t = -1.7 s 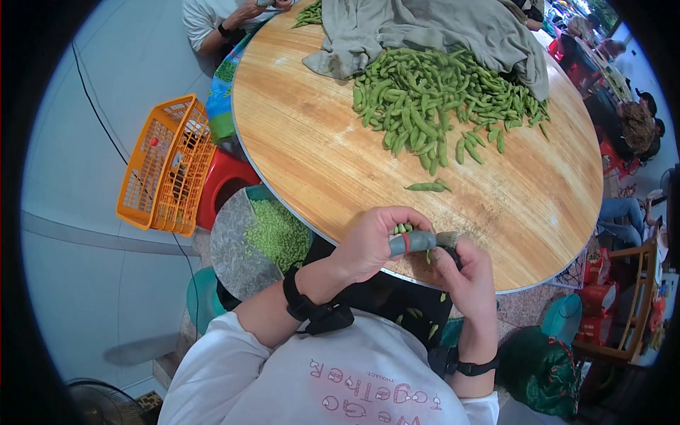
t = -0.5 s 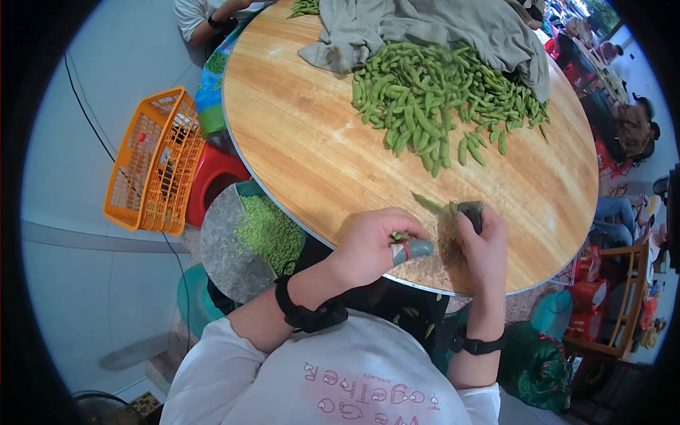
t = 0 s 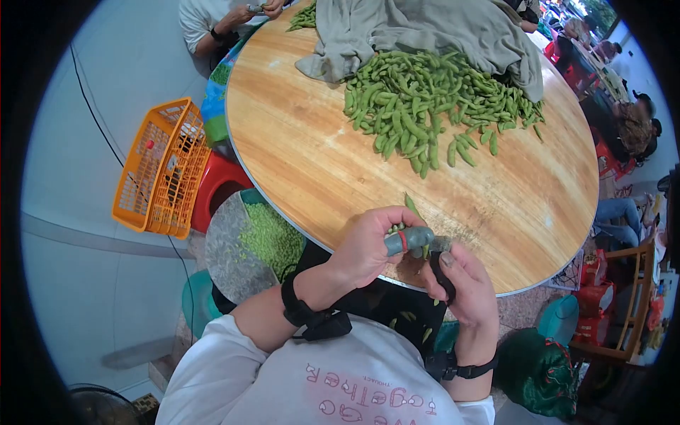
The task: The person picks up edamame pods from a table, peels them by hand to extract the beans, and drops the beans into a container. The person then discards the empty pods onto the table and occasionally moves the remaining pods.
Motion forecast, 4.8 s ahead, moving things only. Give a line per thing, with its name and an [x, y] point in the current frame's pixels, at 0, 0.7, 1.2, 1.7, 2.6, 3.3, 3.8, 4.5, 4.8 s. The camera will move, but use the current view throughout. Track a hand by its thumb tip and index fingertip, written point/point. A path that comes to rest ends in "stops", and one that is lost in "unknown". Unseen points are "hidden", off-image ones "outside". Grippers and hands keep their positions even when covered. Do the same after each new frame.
green edamame pod: [411, 204] [411, 204] [415, 218] [408, 223] [416, 228] [433, 213] [431, 235] [417, 233] [408, 234]
handful of shelled beans: [396, 227] [412, 229] [380, 206] [388, 215] [404, 230] [415, 219] [418, 225] [395, 224] [386, 218]
left hand: [421, 241]/[425, 231] [435, 247]/[439, 235] [406, 213]/[413, 205] [407, 226]/[412, 224] [426, 248]/[428, 230] [429, 234]/[446, 209] [433, 231]/[447, 192] [414, 238]/[424, 220] [405, 228]/[417, 220]
right hand: [439, 254]/[431, 266] [444, 243]/[436, 250] [426, 229]/[438, 218] [433, 249]/[422, 262] [436, 245]/[431, 252] [442, 222]/[442, 214] [448, 215]/[444, 216] [437, 211]/[437, 216] [418, 208]/[419, 212]

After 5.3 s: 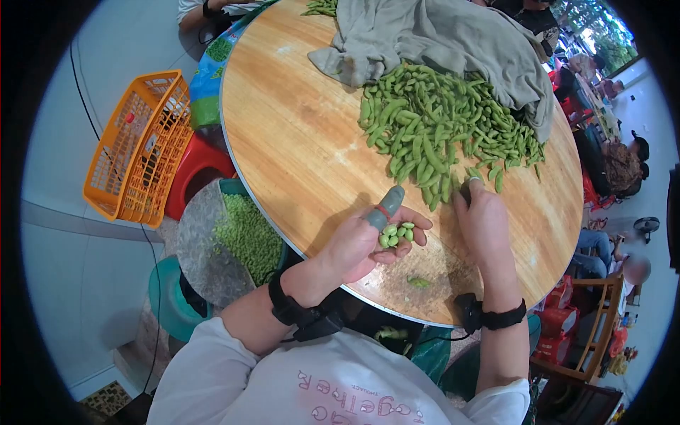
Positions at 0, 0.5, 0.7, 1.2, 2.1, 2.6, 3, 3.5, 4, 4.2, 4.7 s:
green edamame pod: [475, 175] [444, 271] [442, 292] [464, 303] [465, 295] [466, 290] [417, 305] hidden hidden hidden hidden
handful of shelled beans: [396, 235] [404, 250] [408, 256] hidden hidden hidden hidden hidden hidden hidden hidden
bunch of edamame pods: hidden hidden hidden hidden hidden hidden [444, 184] [437, 180] [430, 207] [445, 221] [445, 216]
left hand: [397, 199]/[425, 225] [432, 253]/[441, 244] [437, 263]/[443, 260] [441, 278]/[449, 282] [440, 251]/[456, 224] [461, 283]/[470, 261] [396, 298]/[405, 291] [231, 231]/[242, 220] [309, 217]/[318, 195] [388, 245]/[395, 226] [419, 267]/[430, 255]
right hand: [457, 194]/[471, 197] [456, 267]/[439, 278] [452, 280]/[442, 296] [457, 291]/[445, 304] [446, 255]/[448, 257] [472, 265]/[470, 262] [425, 279]/[440, 281] [462, 175]/[464, 165] [450, 197]/[452, 182] [482, 239]/[482, 223] [449, 267]/[459, 267]

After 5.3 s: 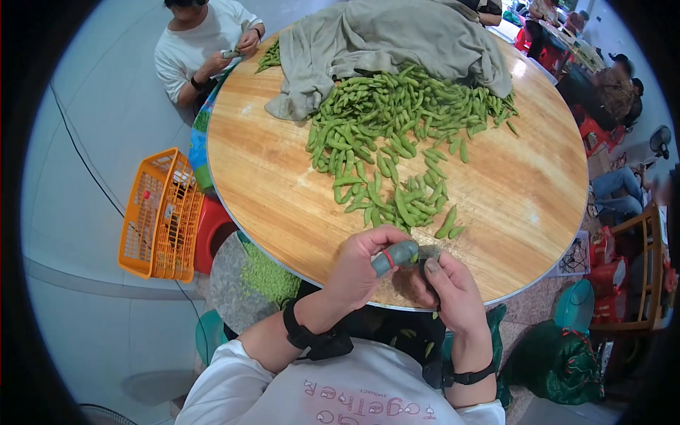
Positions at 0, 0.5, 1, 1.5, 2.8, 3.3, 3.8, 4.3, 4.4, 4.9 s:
green edamame pod: [413, 256] [405, 274] hidden hidden hidden hidden hidden hidden hidden hidden
green edamame pod: hidden hidden hidden hidden [401, 234] [390, 245] [394, 276] [395, 262] [393, 258] [391, 263]
left hand: [404, 253]/[410, 243] [400, 267]/[404, 259] [387, 280]/[380, 260] [372, 292]/[382, 278] [365, 273]/[363, 269] [393, 255]/[395, 253] [396, 268]/[397, 270] [393, 273]/[403, 265] [390, 273]/[404, 263] [383, 256]/[395, 259]
right hand: [424, 261]/[420, 278] [416, 273]/[410, 285] [393, 287]/[410, 297] [383, 294]/[393, 309] [397, 248]/[416, 245] [397, 268]/[403, 268] [406, 275]/[394, 283] [409, 276]/[410, 291] [408, 275]/[407, 288] [411, 268]/[415, 268]

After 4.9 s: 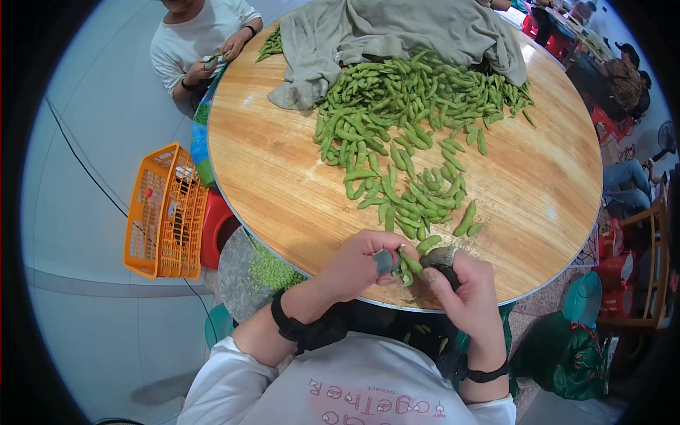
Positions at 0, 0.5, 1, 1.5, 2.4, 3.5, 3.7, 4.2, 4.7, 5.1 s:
green edamame pod: hidden [488, 227] [402, 274] [408, 281] [425, 258] hidden hidden hidden hidden hidden
green edamame pod: [429, 243] [429, 243] [429, 243] [429, 243] [429, 243] [417, 255] [417, 246] [412, 268] [413, 254] [415, 249]
handful of shelled beans: hidden hidden hidden hidden hidden hidden hidden [382, 254] [396, 264] [396, 261]
left hand: [401, 259]/[414, 261] [389, 254]/[401, 235] [398, 267]/[395, 268] [409, 292]/[409, 287] [415, 273]/[422, 251] [359, 261]/[373, 248] [382, 261]/[395, 247] [413, 258]/[409, 254] [425, 276]/[420, 270] [421, 273]/[426, 245]
right hand: [431, 272]/[435, 271] [473, 247]/[479, 245] [421, 281]/[410, 300] [422, 290]/[411, 295] [433, 272]/[439, 269] [433, 258]/[441, 246] [428, 261]/[431, 257] [430, 278]/[426, 298] [429, 276]/[422, 287] [431, 267]/[432, 268]

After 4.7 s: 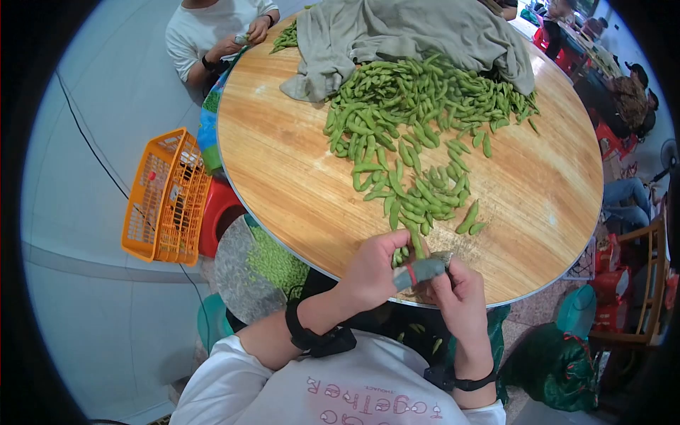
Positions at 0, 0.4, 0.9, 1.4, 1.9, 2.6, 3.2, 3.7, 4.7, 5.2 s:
green edamame pod: [418, 245] [421, 241] [424, 272] [427, 321] [426, 281] [421, 262] [422, 273] [416, 339] hidden hidden
green edamame pod: [477, 228] [477, 228] [477, 228] [477, 228] [477, 228] [477, 228] [477, 228] [477, 228] [450, 247] [425, 270]
handful of shelled beans: [399, 255] [400, 252] [403, 270] [408, 292] hidden hidden hidden [374, 249] [389, 256] [396, 260]
left hand: [428, 268]/[423, 262] [424, 265]/[430, 238] [418, 272]/[432, 239] [430, 317]/[446, 235] [429, 296]/[445, 224] [421, 274]/[423, 252] [412, 297]/[426, 267] [385, 235]/[398, 232] [440, 261]/[449, 247] [424, 263]/[421, 258]
right hand: [432, 269]/[424, 279] [434, 260]/[434, 261] [434, 261]/[438, 259] [449, 279]/[443, 262] [443, 267]/[440, 254] [438, 254]/[442, 250] [436, 259]/[441, 253] [411, 332]/[412, 313] [460, 255]/[458, 255] [437, 276]/[431, 289]

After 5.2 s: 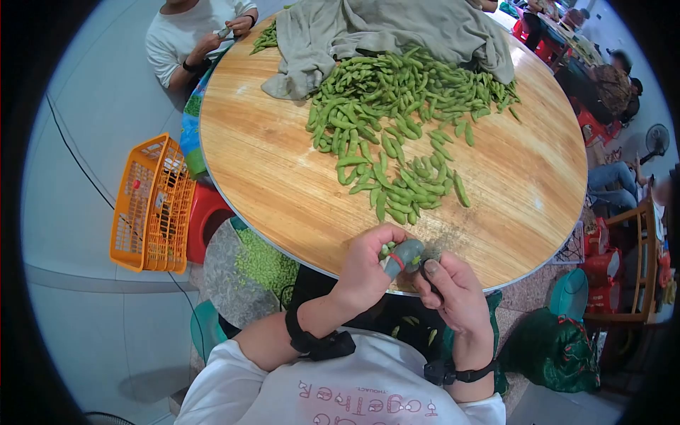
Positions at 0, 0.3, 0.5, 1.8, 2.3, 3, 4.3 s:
green edamame pod: hidden hidden hidden [438, 220] [422, 249] [423, 252] hidden
green edamame pod: hidden hidden hidden hidden [446, 203] [446, 203] [412, 271]
handful of shelled beans: [386, 250] [387, 260] [383, 252] [387, 236] [388, 239] [389, 244] [374, 254]
left hand: [414, 251]/[411, 247] [415, 273]/[412, 264] [406, 259]/[403, 248] [408, 249]/[420, 229] [410, 250]/[415, 237] [416, 260]/[414, 246] [401, 262]/[404, 252]
right hand: [428, 263]/[424, 277] [418, 270]/[414, 277] [418, 256]/[413, 268] [439, 227]/[447, 224] [434, 256]/[430, 272] [428, 255]/[425, 268] [430, 277]/[425, 295]

